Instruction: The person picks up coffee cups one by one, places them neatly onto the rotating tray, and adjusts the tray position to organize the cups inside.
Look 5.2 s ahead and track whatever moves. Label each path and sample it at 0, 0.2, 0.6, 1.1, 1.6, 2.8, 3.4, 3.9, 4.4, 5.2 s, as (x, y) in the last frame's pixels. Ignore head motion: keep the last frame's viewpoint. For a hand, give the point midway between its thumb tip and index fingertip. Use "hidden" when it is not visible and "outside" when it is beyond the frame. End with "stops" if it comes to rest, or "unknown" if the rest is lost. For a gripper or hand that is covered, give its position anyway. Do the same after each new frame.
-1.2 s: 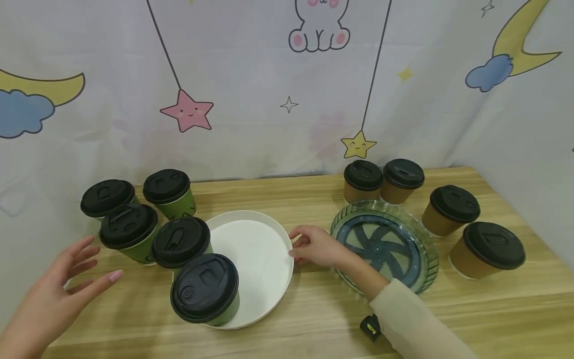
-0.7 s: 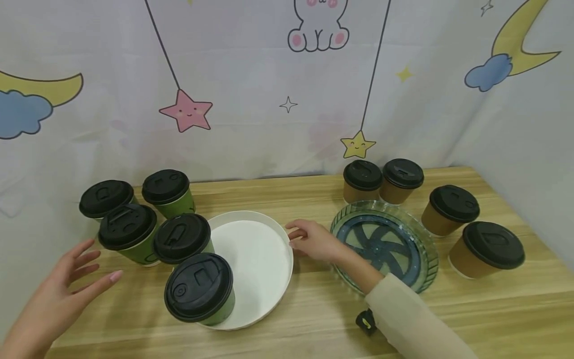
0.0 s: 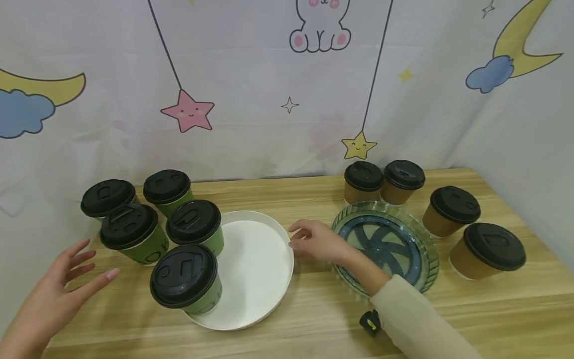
green paper cup with black lid: (196, 228) (197, 228) (201, 224) (208, 221) (211, 219) (214, 218) (216, 216) (225, 214) (235, 213) (243, 214)
green paper cup with black lid: (187, 280) (188, 280) (184, 273) (182, 267) (181, 263) (181, 261) (181, 257) (184, 247) (189, 238) (194, 230)
left hand: (99, 250) (99, 250) (101, 246) (108, 231) (119, 223) unknown
right hand: (283, 238) (281, 234) (283, 240) (283, 238) (285, 244) (286, 248) (283, 241) (283, 240) (287, 253) (283, 247)

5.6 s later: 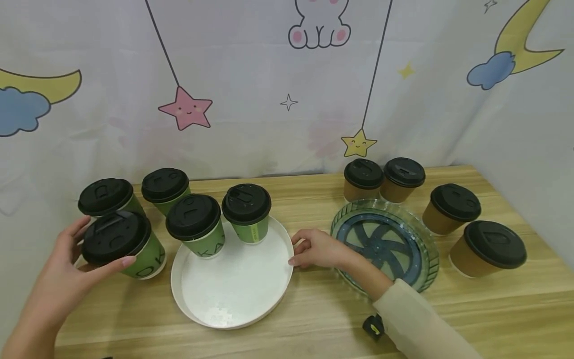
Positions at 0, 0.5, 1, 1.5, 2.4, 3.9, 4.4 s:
green paper cup with black lid: (196, 225) (197, 224) (197, 224) (197, 224) (197, 224) (197, 221) (205, 217)
green paper cup with black lid: (124, 244) (129, 253) (146, 262) (166, 270) (185, 275) (184, 274) (181, 266)
left hand: (108, 233) (111, 243) (129, 251) (153, 259) (174, 267) (149, 256) (132, 249)
right hand: (284, 254) (284, 251) (284, 251) (285, 250) (285, 251) (281, 233) (285, 246)

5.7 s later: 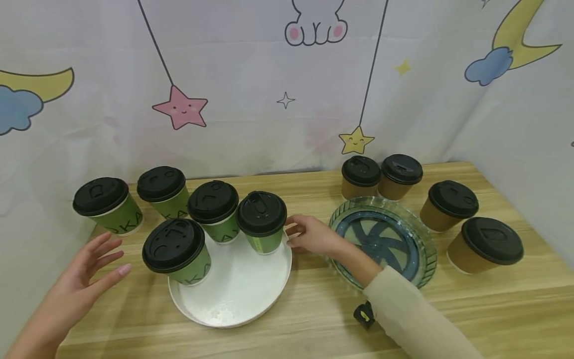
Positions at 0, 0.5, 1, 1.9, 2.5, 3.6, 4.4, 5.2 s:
green paper cup with black lid: (263, 221) (268, 230) (268, 234) (268, 244) (268, 245) (267, 253) stops
green paper cup with black lid: (215, 210) (227, 207) (231, 207) (242, 207) (242, 206) (250, 207) stops
green paper cup with black lid: (178, 251) (182, 240) (184, 235) (193, 225) (193, 225) (199, 219) stops
left hand: (118, 244) (116, 244) (110, 230) (88, 229) (84, 221) (86, 213) (88, 202) (93, 198)
right hand: (279, 232) (284, 239) (282, 241) (287, 241) (283, 235) stops

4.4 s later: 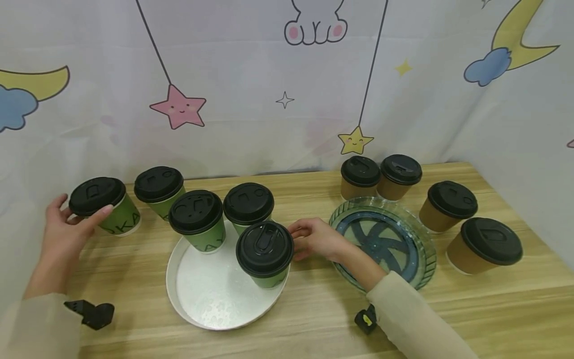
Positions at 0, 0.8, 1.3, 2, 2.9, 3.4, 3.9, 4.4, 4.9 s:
green paper cup with black lid: (104, 205) (104, 205) (109, 209) (111, 211) (119, 217) (127, 225) (135, 233) (143, 247) (160, 258)
left hand: (85, 203) (89, 199) (94, 199) (96, 202) (106, 208) unknown

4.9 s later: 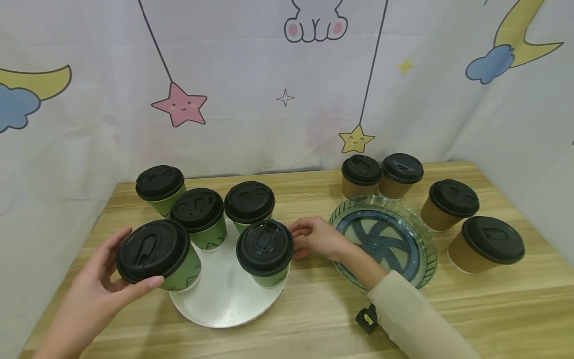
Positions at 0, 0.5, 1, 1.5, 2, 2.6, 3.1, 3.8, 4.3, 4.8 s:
green paper cup with black lid: (265, 252) (265, 252) (265, 252) (265, 252) (265, 252) (264, 254) (264, 254) (260, 261) (255, 269) (248, 274)
green paper cup with black lid: (249, 206) (249, 206) (249, 206) (249, 206) (249, 206) (251, 207) (252, 207) (257, 210) (263, 215) (266, 221)
green paper cup with black lid: (199, 218) (199, 218) (199, 218) (199, 218) (199, 218) (201, 215) (202, 214) (209, 212) (217, 209) (223, 208)
green paper cup with black lid: (160, 255) (178, 264) (180, 266) (176, 264) (175, 264) (176, 262) (176, 261) (175, 255) (177, 246) (179, 241)
left hand: (143, 250) (164, 258) (167, 259) (162, 258) (161, 257) (154, 253) (147, 252) (134, 251) (126, 252) (123, 251)

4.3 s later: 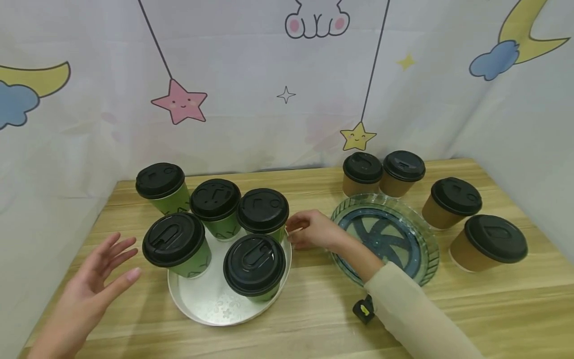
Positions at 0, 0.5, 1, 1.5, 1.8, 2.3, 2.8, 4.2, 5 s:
green paper cup with black lid: (256, 267) (249, 272) (241, 278) (226, 284) stops
green paper cup with black lid: (264, 213) (267, 220) (269, 227) (270, 240) stops
green paper cup with black lid: (217, 207) (223, 207) (231, 205) (243, 205) stops
green paper cup with black lid: (178, 244) (179, 239) (183, 232) (193, 221) stops
left hand: (127, 250) (124, 250) (124, 250) (123, 249) (123, 249) (124, 228) (129, 201) (148, 178) (156, 175)

